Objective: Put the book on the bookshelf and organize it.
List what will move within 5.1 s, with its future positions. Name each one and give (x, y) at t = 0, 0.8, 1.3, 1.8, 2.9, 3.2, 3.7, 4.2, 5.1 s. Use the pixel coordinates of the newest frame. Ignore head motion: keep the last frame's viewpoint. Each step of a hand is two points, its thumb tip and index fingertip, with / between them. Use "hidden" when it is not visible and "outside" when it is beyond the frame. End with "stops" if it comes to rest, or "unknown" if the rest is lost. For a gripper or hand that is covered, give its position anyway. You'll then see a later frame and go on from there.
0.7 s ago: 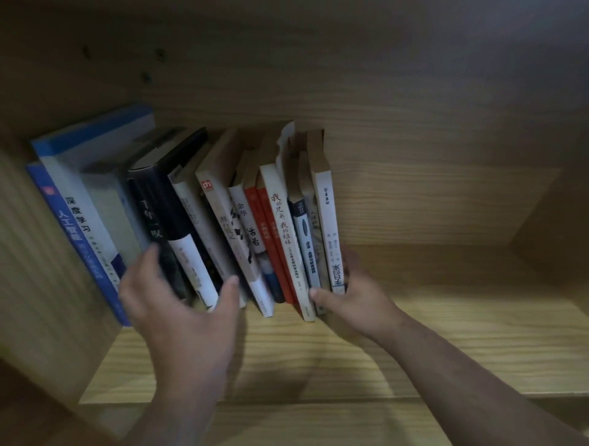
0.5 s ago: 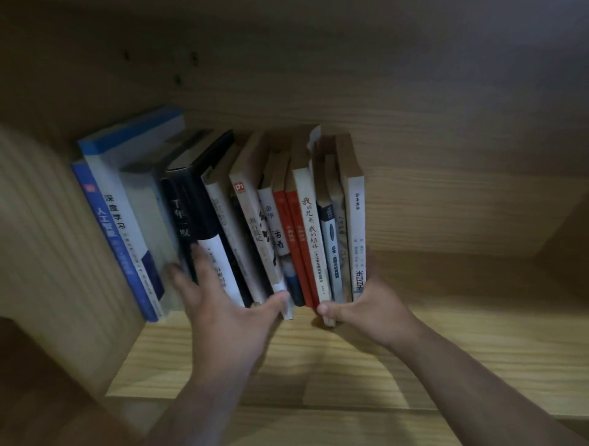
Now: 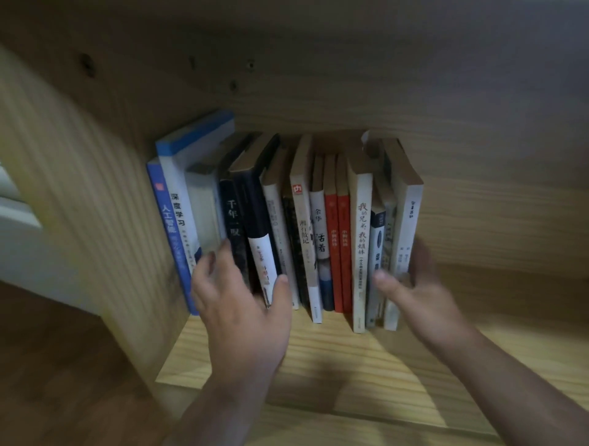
light blue paperback book: (208, 221) (216, 200) (220, 210) (192, 239) (421, 367) (535, 312) (452, 234) (407, 243) (401, 249)
left hand: (285, 276)/(227, 238) (244, 235)/(208, 203) (226, 229)/(215, 219) (213, 278)/(188, 258) (357, 349)/(358, 315) (427, 300)/(436, 291) (364, 272)/(329, 263) (302, 278)/(267, 266) (272, 267)/(244, 229)
right hand: (372, 274)/(389, 236) (230, 184)/(217, 152) (232, 185)/(230, 171) (225, 188)/(215, 169) (487, 380)/(468, 353) outside (450, 281)/(475, 282) (392, 298)/(408, 279) (364, 312)/(368, 275)

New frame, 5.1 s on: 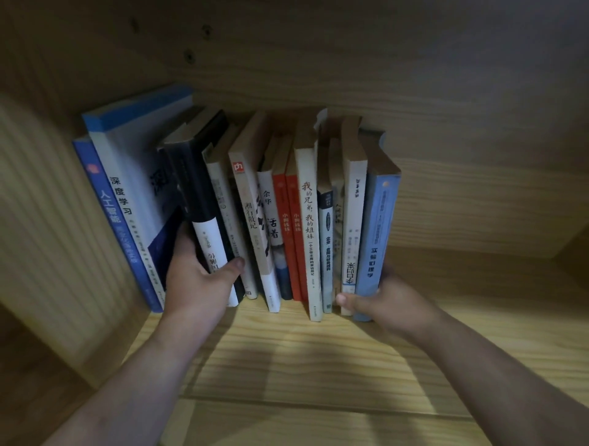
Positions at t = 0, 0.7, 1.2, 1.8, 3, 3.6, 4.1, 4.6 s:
light blue paperback book: (375, 235) (362, 237) (350, 236) (352, 220) (361, 231) stops
row of assorted books: (274, 216) (258, 216) (258, 218) (251, 217) (256, 217) stops
left hand: (241, 257)/(208, 218) (216, 265)/(154, 224) (290, 252)/(250, 189) (268, 250)/(249, 187) (238, 298)/(212, 231) (258, 302)/(260, 234) (256, 306)/(261, 241) (244, 302)/(245, 258)
right hand: (339, 301)/(343, 262) (315, 273)/(333, 229) (365, 184)/(338, 165) (303, 226)/(329, 198) (309, 272)/(337, 231) (316, 253)/(346, 202) (318, 251)/(354, 201) (341, 269)/(366, 224)

